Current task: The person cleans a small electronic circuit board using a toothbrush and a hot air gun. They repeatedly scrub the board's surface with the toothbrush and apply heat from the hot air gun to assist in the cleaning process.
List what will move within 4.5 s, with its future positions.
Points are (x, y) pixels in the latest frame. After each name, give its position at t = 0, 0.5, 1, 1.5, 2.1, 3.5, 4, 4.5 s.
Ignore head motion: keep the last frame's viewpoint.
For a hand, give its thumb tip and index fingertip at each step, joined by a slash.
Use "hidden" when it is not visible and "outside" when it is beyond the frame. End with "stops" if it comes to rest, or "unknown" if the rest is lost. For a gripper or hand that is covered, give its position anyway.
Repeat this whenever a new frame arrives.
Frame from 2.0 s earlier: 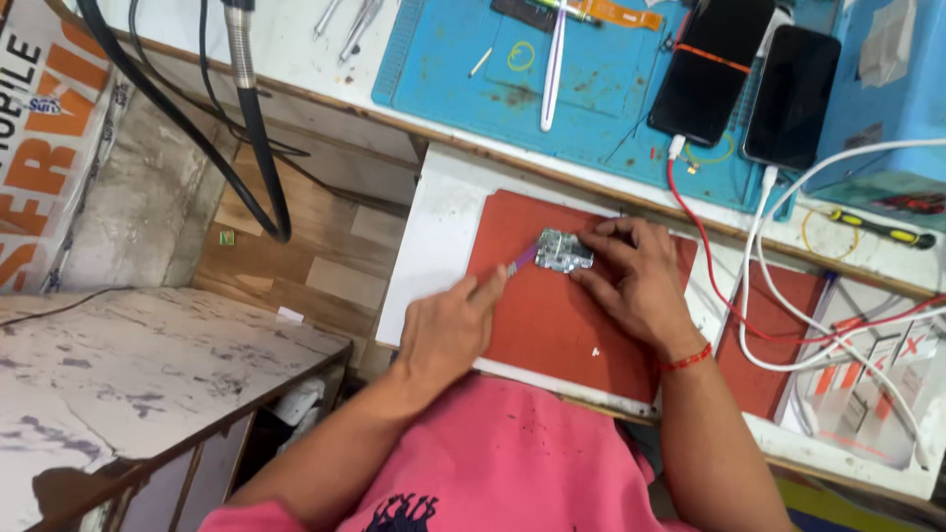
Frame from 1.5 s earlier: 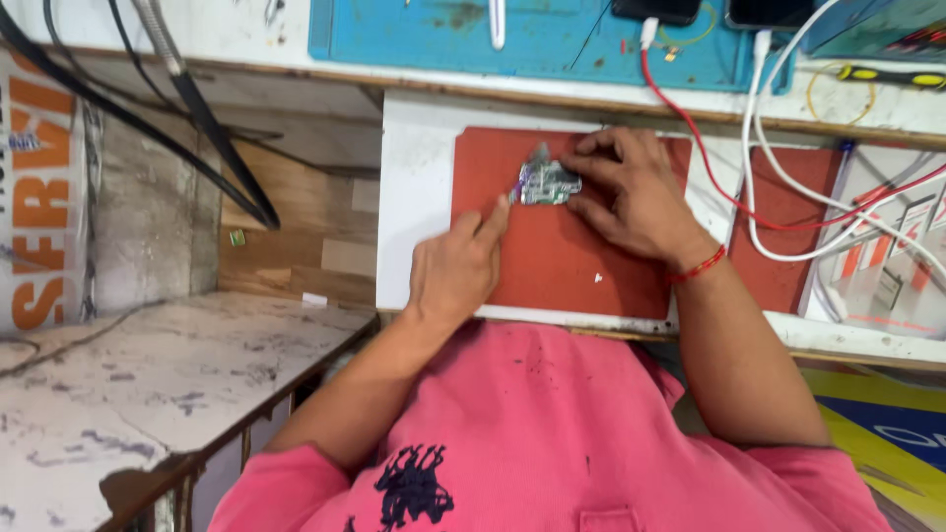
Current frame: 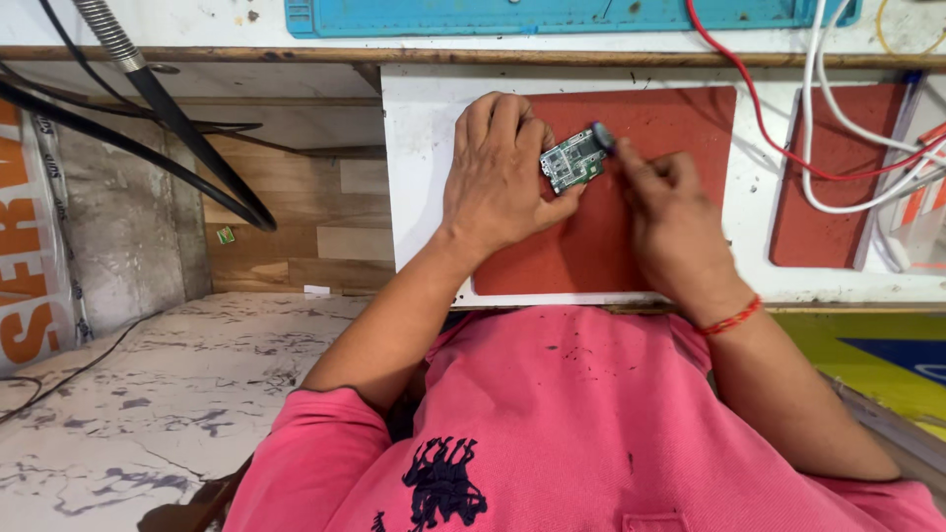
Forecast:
small green circuit board: (573, 160) (582, 151) (583, 155) (579, 150) (578, 143) (590, 143) (593, 147) (584, 163)
purple toothbrush: (608, 142) (578, 146) (585, 145) (601, 138) (591, 147) (579, 153) (589, 131) (603, 131)
right hand: (635, 200)/(615, 144) (624, 196)/(596, 138) (625, 196)/(597, 146) (632, 205)/(606, 149) (636, 197)/(604, 138) (628, 204)/(591, 152) (632, 183)/(598, 130) (637, 203)/(602, 151)

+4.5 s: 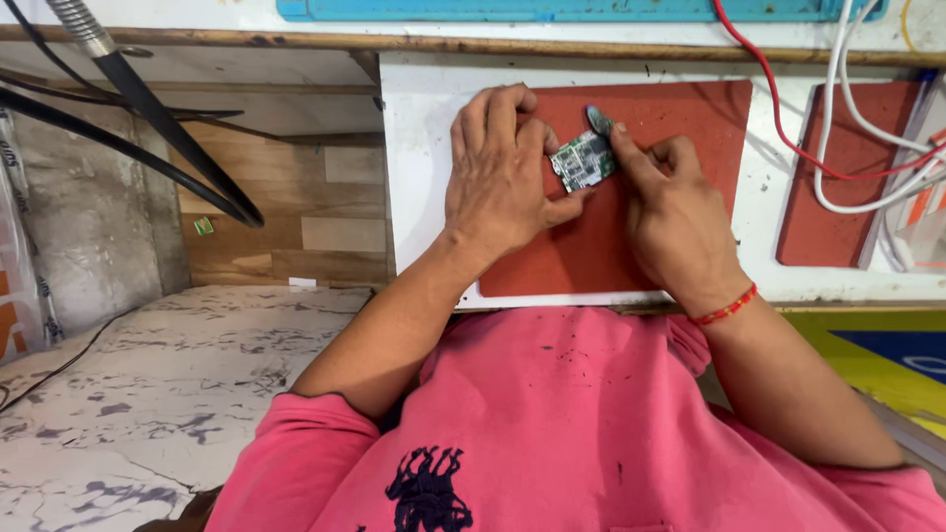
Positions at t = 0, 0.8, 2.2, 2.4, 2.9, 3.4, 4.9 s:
small green circuit board: (584, 160) (590, 148) (587, 149) (589, 143) (589, 150) (592, 148) (596, 145)
purple toothbrush: (605, 126) (598, 131) (596, 122) (616, 119) (584, 164) (577, 158) (623, 113)
right hand: (637, 202)/(603, 147) (635, 197)/(605, 141) (638, 199)/(614, 134) (641, 209)/(617, 144) (635, 211)/(604, 155) (628, 221)/(589, 162) (654, 187)/(624, 127)

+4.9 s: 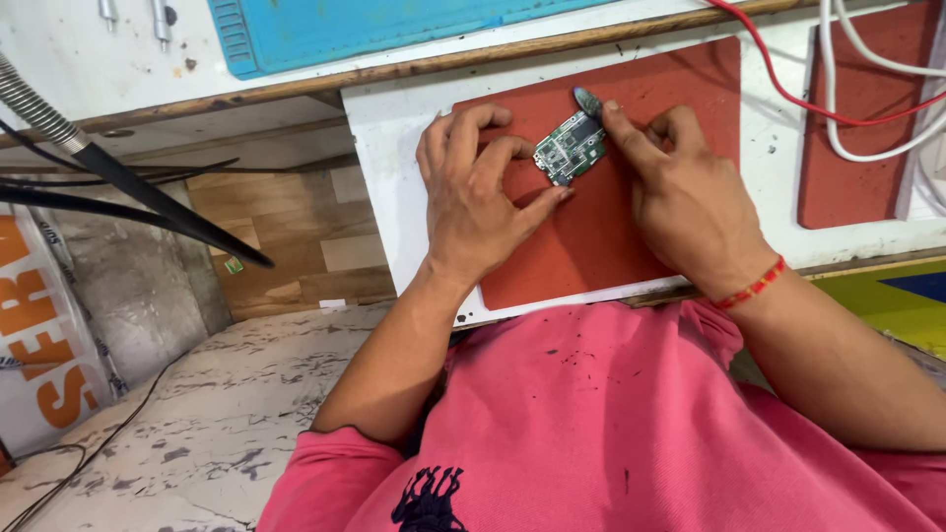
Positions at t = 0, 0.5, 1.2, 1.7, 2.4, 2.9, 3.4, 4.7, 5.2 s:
purple toothbrush: (594, 108) (573, 115) (587, 143) (587, 147) (575, 170) (566, 159) (582, 136) (595, 138) (613, 110)
left hand: (561, 191)/(528, 156) (561, 188)/(530, 156) (561, 182)/(528, 152) (558, 183)/(525, 149) (556, 183)/(520, 138) (563, 183)/(527, 139) (566, 186)/(530, 138) (560, 182)/(531, 140) (562, 187)/(533, 148)
right hand: (642, 177)/(597, 122) (626, 171)/(593, 115) (643, 193)/(603, 134) (641, 197)/(601, 140) (638, 218)/(585, 160) (638, 220)/(583, 171) (638, 194)/(584, 139) (643, 197)/(603, 133) (653, 188)/(614, 127)

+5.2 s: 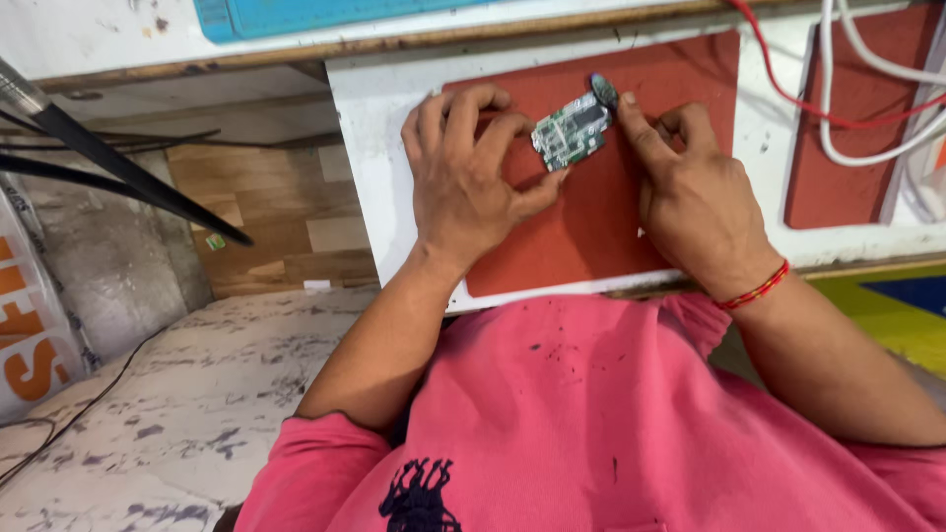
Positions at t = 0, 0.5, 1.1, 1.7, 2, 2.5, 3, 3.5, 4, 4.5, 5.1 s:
small green circuit board: (571, 132) (574, 125) (569, 132) (572, 125) (572, 128) (584, 123) (576, 130) (563, 121) (571, 125) (576, 113) (575, 113)
purple toothbrush: (610, 98) (604, 121) (598, 102) (582, 135) (592, 122) (571, 141) (651, 198) (599, 212) (629, 130) (597, 123) (602, 120)
left hand: (555, 176)/(526, 134) (557, 175)/(527, 133) (553, 173)/(528, 132) (555, 174)/(527, 132) (559, 174)/(525, 123) (557, 171)/(523, 114) (596, 187)/(551, 125) (528, 149)/(539, 139) (584, 165)/(537, 108) (588, 156)/(538, 111) (587, 154)/(538, 113)
right hand: (648, 181)/(611, 116) (659, 185)/(621, 122) (648, 171)/(606, 113) (641, 186)/(601, 128) (639, 193)/(594, 137) (630, 194)/(572, 143) (668, 183)/(632, 149) (642, 222)/(603, 211) (650, 171)/(631, 123) (658, 177)/(615, 122) (651, 167)/(618, 118)

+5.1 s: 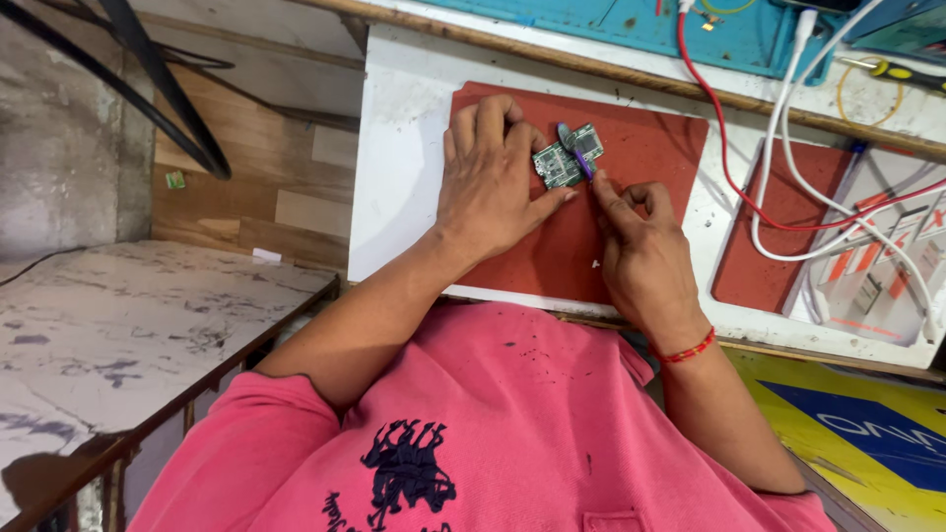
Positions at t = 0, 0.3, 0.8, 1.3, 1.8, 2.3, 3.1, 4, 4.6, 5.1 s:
purple toothbrush: (588, 170) (603, 167) (577, 174) (579, 204) (620, 199) (583, 183) (579, 182) (569, 202) (575, 189) (569, 198)
right hand: (617, 223)/(602, 172) (618, 220)/(604, 173) (616, 236)/(594, 181) (634, 254)/(599, 202) (645, 252)/(617, 199) (623, 249)/(595, 189) (621, 250)/(595, 184) (616, 258)/(592, 193) (621, 257)/(593, 193) (615, 247)/(593, 188)

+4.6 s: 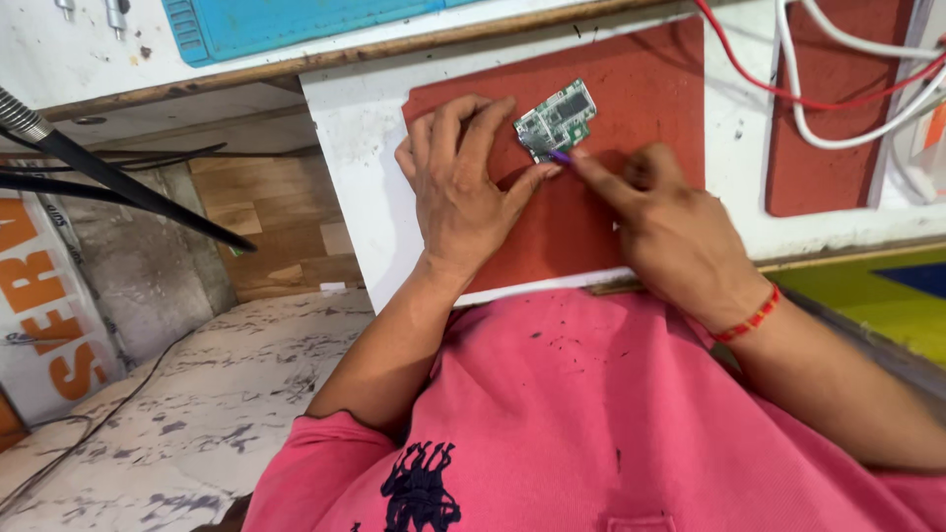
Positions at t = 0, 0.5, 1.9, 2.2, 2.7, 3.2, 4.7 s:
small green circuit board: (556, 120) (550, 132) (554, 136) (546, 137) (552, 130) stops
purple toothbrush: (562, 157) (558, 168) (589, 157) (590, 123) (594, 137) (565, 145) (583, 142)
left hand: (553, 180)/(511, 115) (547, 171)/(508, 127) (545, 176)/(508, 137) (545, 176)/(508, 139) (547, 182)/(511, 141) (547, 179)/(510, 137) (538, 172)/(508, 132)
right hand: (636, 210)/(581, 153) (627, 201)/(579, 149) (641, 201)/(601, 152) (634, 194)/(591, 140) (638, 196)/(607, 150) (627, 187)/(583, 136) (634, 186)/(596, 128)

